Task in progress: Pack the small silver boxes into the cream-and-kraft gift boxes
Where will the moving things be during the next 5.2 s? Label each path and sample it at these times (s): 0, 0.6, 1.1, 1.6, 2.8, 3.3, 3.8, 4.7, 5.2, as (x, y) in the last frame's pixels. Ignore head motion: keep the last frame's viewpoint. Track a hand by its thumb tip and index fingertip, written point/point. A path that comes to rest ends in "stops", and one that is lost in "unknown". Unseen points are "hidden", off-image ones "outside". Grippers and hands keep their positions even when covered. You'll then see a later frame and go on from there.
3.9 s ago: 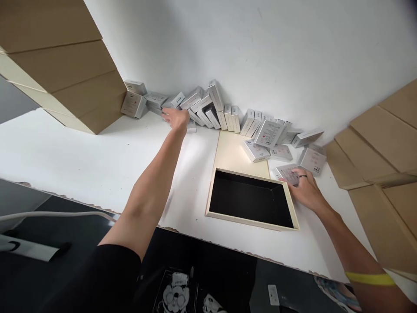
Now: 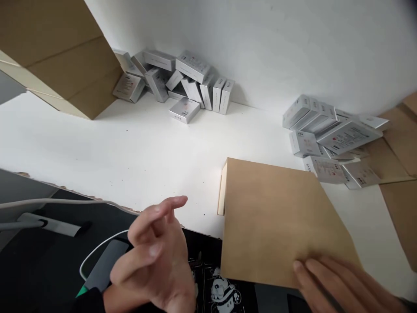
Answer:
cream-and-kraft gift box with black lining: (277, 213) (276, 192) stops
small silver box: (184, 110) (184, 110) (185, 110) (147, 124) (261, 196) (262, 195) (280, 197) hidden hidden
small silver box: (324, 170) (324, 170) (324, 170) (324, 170) (324, 170) (346, 171) (259, 165) (257, 203) (250, 200)
small silver box: (360, 175) (360, 175) (360, 175) (360, 175) (360, 175) hidden hidden (372, 172) (377, 176)
left hand: outside/(172, 251) (221, 221)/(208, 177) (197, 132)/(180, 112) (163, 112)/(154, 107) (260, 230)/(271, 195) (260, 221)/(267, 195) (302, 200)/(301, 160) (258, 223)/(255, 201) (258, 219)/(251, 196)
right hand: (300, 289)/(286, 272) (317, 200)/(315, 185) (203, 226)/(195, 216) (316, 272)/(302, 260) (351, 208)/(356, 196) (312, 173)/(345, 157) unknown

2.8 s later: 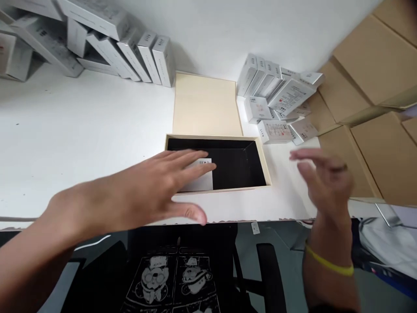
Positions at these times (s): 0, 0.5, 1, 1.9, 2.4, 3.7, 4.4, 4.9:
small silver box: (275, 131) (279, 131) (193, 142) (204, 183) (195, 182) stops
small silver box: (303, 130) hidden hidden (306, 129) (309, 131) (230, 180) stops
left hand: (204, 211)/(217, 171) (200, 203)/(208, 172) (220, 170)/(224, 123) (211, 202)/(210, 180) (210, 199)/(206, 176) (206, 203)/(199, 163) (204, 197)/(198, 161) (203, 200)/(197, 161)
right hand: (289, 165)/(292, 153) (264, 141)/(289, 120) unknown

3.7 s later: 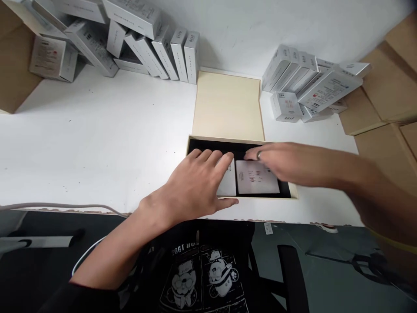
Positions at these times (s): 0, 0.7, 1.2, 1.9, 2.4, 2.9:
small silver box: (285, 106) (285, 106) (286, 103) (277, 113) (289, 135) (277, 159)
right hand: (263, 162)/(248, 167) (261, 172)/(246, 163) (282, 117)/(292, 107) (269, 117)/(282, 106) (294, 152)/(278, 122) (289, 182)/(264, 148)

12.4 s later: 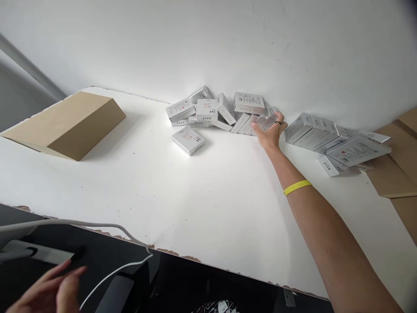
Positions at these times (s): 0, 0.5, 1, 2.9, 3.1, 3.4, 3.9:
bunch of four small silver boxes: (266, 123) (272, 120) (274, 120) (276, 143) (294, 180) (293, 197) (302, 224)
right hand: (251, 126)/(273, 114) (259, 127)/(283, 113) (258, 128)/(286, 115) (267, 153)/(294, 136) (291, 202)/(306, 161) (291, 214)/(283, 185) (292, 254)/(331, 210)

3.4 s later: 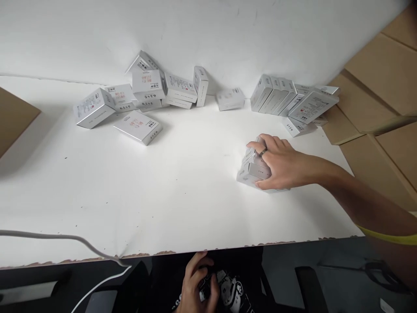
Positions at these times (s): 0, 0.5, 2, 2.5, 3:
bunch of four small silver boxes: (259, 167) (266, 191) (246, 219) (251, 237) (251, 253)
left hand: (206, 275)/(208, 273) (229, 261)/(222, 243) (249, 245)/(205, 206) (257, 306)/(203, 216) (251, 303)/(191, 219)
right hand: (258, 183)/(249, 157) (261, 220)/(286, 171) (276, 255)/(287, 180) (265, 293)/(271, 191) (260, 293)/(278, 207)

